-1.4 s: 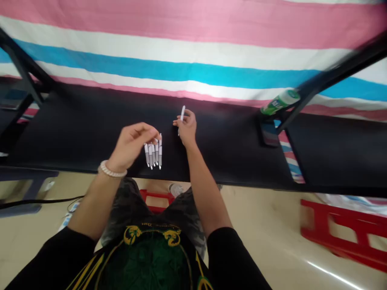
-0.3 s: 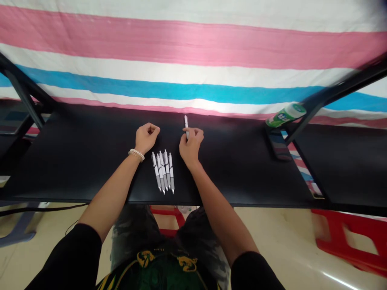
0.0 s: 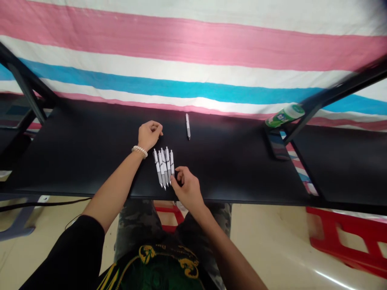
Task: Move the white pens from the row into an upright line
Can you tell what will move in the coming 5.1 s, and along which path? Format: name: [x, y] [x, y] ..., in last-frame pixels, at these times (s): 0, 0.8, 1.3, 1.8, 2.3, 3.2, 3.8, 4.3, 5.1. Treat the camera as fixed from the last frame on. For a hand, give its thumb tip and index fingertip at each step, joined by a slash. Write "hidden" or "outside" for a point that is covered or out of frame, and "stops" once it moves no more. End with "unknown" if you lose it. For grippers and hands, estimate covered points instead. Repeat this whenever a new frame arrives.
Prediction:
white pen with grey grip: [172, 168] [167, 128] [168, 127] [168, 128] [166, 128] stops
left hand: [161, 126]/[161, 127] [163, 121]/[165, 121] [163, 121]/[161, 120] [163, 122]/[160, 123] [163, 121]/[160, 123] [160, 119]/[160, 119] [161, 120]/[160, 123] [158, 119]/[156, 121] [158, 119]/[156, 121]
right hand: [173, 175]/[175, 171] [172, 136]/[168, 134] [178, 131]/[175, 134] [177, 133]/[173, 133] [175, 135]/[170, 132] [174, 133]/[167, 136] [173, 136]/[168, 134] [174, 135]/[174, 128] [174, 134]/[172, 133]

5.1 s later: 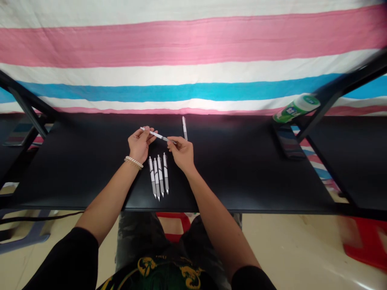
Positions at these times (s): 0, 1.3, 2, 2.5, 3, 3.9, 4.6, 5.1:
white pen with grey grip: [157, 135] [156, 135] [156, 135] [148, 145] [142, 145] [165, 133] [178, 130] [176, 131]
left hand: [151, 126]/[150, 128] [149, 126]/[148, 128] [150, 126]/[149, 127] [130, 119]/[140, 133] [128, 123]/[134, 131] [138, 121]/[155, 122] [146, 126]/[149, 130] [155, 133]/[150, 134]
right hand: [168, 141]/[167, 139] [168, 140]/[168, 141] [167, 141]/[166, 144] [165, 143]/[163, 150] [171, 138]/[167, 147] [169, 146]/[163, 143] [177, 144]/[175, 137] [166, 166]/[163, 167]

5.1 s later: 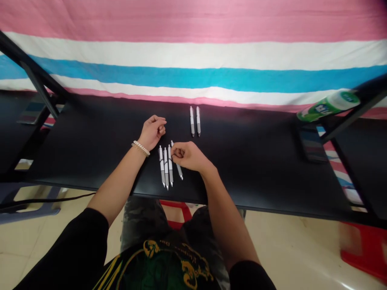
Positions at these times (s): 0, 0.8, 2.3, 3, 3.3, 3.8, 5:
white pen with grey grip: [177, 161] [178, 132] [169, 124] [170, 124] [170, 124] [164, 123] [167, 125]
left hand: [168, 121]/[162, 122] [172, 120]/[162, 124] [165, 113]/[165, 117] [165, 113]/[165, 118] [165, 113]/[165, 117] [149, 107]/[154, 112] [166, 111]/[162, 115]
right hand: [176, 156]/[173, 157] [178, 135]/[179, 130] [178, 135]/[176, 127] [180, 132]/[179, 126] [181, 131]/[179, 125] [185, 130]/[182, 127] [178, 133]/[178, 136]

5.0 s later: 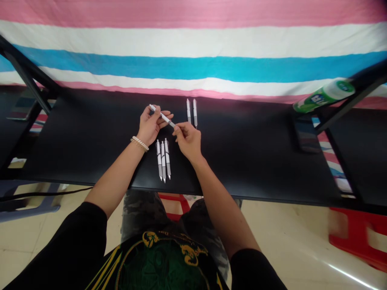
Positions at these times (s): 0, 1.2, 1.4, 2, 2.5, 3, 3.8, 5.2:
white pen with grey grip: [164, 118] [163, 117] [163, 117] [163, 117] [164, 117] [161, 117] [143, 122] [176, 122]
left hand: [162, 103]/[159, 108] [159, 103]/[156, 108] [160, 103]/[157, 108] [160, 103]/[158, 108] [162, 104]/[159, 109] [154, 100]/[157, 105] [122, 102]/[133, 117] [147, 100]/[162, 102]

